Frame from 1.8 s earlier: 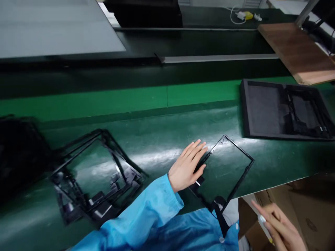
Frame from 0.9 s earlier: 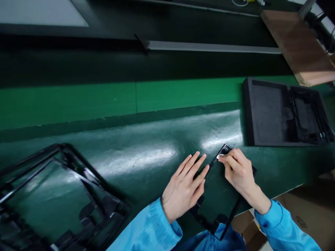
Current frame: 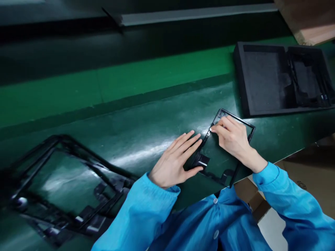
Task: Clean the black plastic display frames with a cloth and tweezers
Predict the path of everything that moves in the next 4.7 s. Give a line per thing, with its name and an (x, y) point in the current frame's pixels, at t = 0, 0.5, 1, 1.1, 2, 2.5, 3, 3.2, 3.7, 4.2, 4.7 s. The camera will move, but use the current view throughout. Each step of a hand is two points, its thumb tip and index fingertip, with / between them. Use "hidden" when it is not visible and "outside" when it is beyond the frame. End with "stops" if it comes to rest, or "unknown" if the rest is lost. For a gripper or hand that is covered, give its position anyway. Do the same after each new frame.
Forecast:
white cleaning cloth: (211, 129) (205, 140) (199, 152) (197, 162) (200, 149) (210, 140) (200, 155) (196, 168) (191, 166) (191, 167) (220, 176)
left hand: (202, 166)/(203, 142) (201, 176)/(205, 142) (201, 175)/(205, 139) (201, 172)/(206, 141) (200, 176)/(205, 141) (201, 179)/(203, 142) (201, 178)/(204, 142) (201, 174)/(204, 141) (201, 171)/(204, 141) (201, 173)/(205, 141) (202, 176)/(204, 141)
right hand: (216, 126)/(214, 132) (212, 136)/(207, 139) (203, 154)/(200, 158) (200, 164)/(198, 168) (204, 150)/(201, 154) (213, 142)/(208, 143) (206, 158)/(200, 159) (200, 167)/(196, 169) (196, 166)/(192, 169) (196, 164)/(194, 168) (225, 179)/(221, 179)

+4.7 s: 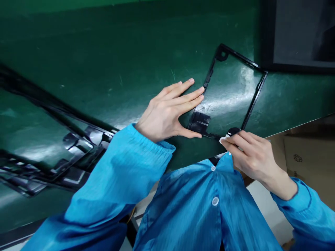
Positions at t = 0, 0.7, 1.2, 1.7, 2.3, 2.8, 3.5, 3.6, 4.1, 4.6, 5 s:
black plastic display frame: (227, 96) (230, 92) (227, 106) (234, 127) stops
white cleaning cloth: (224, 139) (233, 145) (229, 144) (225, 144) (219, 142) (223, 131) (197, 110) (198, 109) (194, 110) (198, 109) (209, 112)
pink-handled tweezers: hidden hidden hidden hidden hidden hidden hidden hidden hidden (207, 101) (224, 103)
left hand: (203, 138)/(208, 97) (203, 141)/(211, 97) (197, 118)/(197, 93) (213, 134)/(207, 112) (220, 143)/(212, 143) (208, 140)/(199, 110) (199, 133)/(190, 105) (199, 133)/(189, 105) (200, 131)/(188, 106) (197, 132)/(189, 105) (200, 133)/(192, 105)
right hand: (229, 143)/(224, 143) (232, 151)/(230, 156) (229, 139)/(228, 143) (227, 140)/(227, 142) (221, 140)/(218, 131) (224, 129)/(221, 130) (208, 98)/(198, 111) (207, 96)/(199, 110) (203, 97)/(200, 115) (203, 99)/(200, 108) (209, 109)/(218, 109)

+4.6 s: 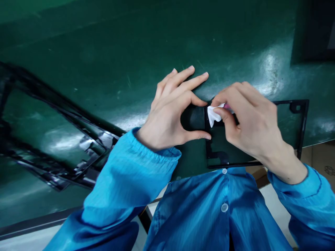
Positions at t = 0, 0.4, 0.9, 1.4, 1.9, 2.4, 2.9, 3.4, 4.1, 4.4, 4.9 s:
white cleaning cloth: (214, 115) (228, 123) (234, 118) (221, 118) (215, 122) (212, 122) (210, 129) (212, 123) (212, 122) (212, 119) (209, 127)
pink-handled tweezers: (226, 106) (250, 112) (248, 123) hidden hidden hidden hidden hidden hidden hidden hidden
left hand: (211, 139)/(202, 107) (214, 141)/(206, 108) (207, 140)/(204, 106) (206, 139)/(206, 104) (212, 159)/(213, 105) (214, 160)/(217, 104) (214, 157)/(216, 106) (212, 157)/(215, 105) (213, 153)/(215, 105) (214, 151)/(215, 103) (214, 153)/(217, 101)
right hand: (221, 103)/(217, 114) (229, 119)/(240, 119) (238, 111)/(238, 125) (236, 108)/(220, 122) (230, 112)/(221, 128) (227, 114)/(217, 129) (218, 122)/(216, 137) (220, 117)/(214, 131) (216, 114)/(214, 129) (217, 114)/(213, 127) (216, 117)/(213, 130)

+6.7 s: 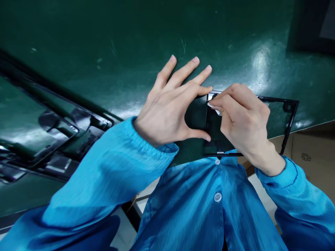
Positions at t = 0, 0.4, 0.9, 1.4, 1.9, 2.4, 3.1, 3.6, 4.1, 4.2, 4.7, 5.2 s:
white cleaning cloth: (214, 108) (215, 101) (215, 102) (212, 104) (209, 124) (212, 122) (224, 122) (214, 114) (182, 58) stops
pink-handled tweezers: hidden hidden hidden hidden (248, 122) (253, 113) (246, 120) (241, 126) (244, 114) (243, 124) (248, 117) (246, 120)
left hand: (211, 143)/(211, 89) (212, 143)/(213, 87) (211, 139)/(213, 87) (212, 142)/(213, 87) (212, 138)/(211, 91) (212, 143)/(210, 91) (226, 131)/(215, 128) (203, 105)/(194, 115) (213, 123)/(216, 91) (215, 132)/(219, 92) (215, 135)/(220, 92) (214, 136)/(217, 92)
right hand: (228, 98)/(212, 111) (231, 91)/(217, 108) (224, 88)/(217, 105) (218, 94)/(213, 111) (216, 125)/(209, 135) (220, 113)/(210, 124) (219, 124)/(225, 117) (236, 127)/(235, 112) (241, 121)/(242, 117) (244, 119)/(240, 111) (230, 117)/(225, 117) (228, 120)/(222, 120)

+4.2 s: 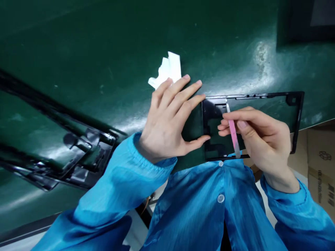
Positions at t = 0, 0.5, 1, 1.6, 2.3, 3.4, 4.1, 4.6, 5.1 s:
pink-handled tweezers: (232, 130) (239, 121) (236, 124) (246, 121) (251, 122) (237, 122) (234, 144) (275, 184) (262, 164)
left hand: (210, 137)/(208, 98) (210, 141)/(209, 98) (209, 141)/(207, 98) (211, 142)/(208, 98) (212, 140)/(205, 101) (211, 142)/(210, 97) (203, 121)/(204, 101) (201, 121)/(203, 103) (203, 125)/(204, 103)
right hand: (233, 124)/(227, 117) (221, 122)/(215, 123) (219, 125)/(211, 127) (230, 122)/(223, 119) (232, 125)/(224, 122) (217, 126)/(213, 130) (217, 145)/(219, 158) (262, 182)/(248, 188) (250, 159)/(243, 159)

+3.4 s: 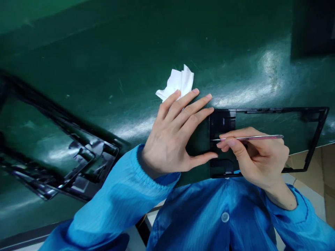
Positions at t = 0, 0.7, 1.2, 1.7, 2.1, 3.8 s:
black plastic display frame: (264, 142) (264, 142) (264, 142) (265, 142) outside hidden
pink-handled tweezers: (248, 138) (245, 163) (294, 213) (273, 182) hidden hidden
left hand: (218, 157)/(218, 110) (209, 134)/(212, 113) (207, 133)/(211, 115) (209, 137)/(211, 115) unknown
right hand: (226, 140)/(221, 145) (225, 162)/(227, 178) (278, 210)/(260, 213) (259, 175)/(251, 173) outside unknown

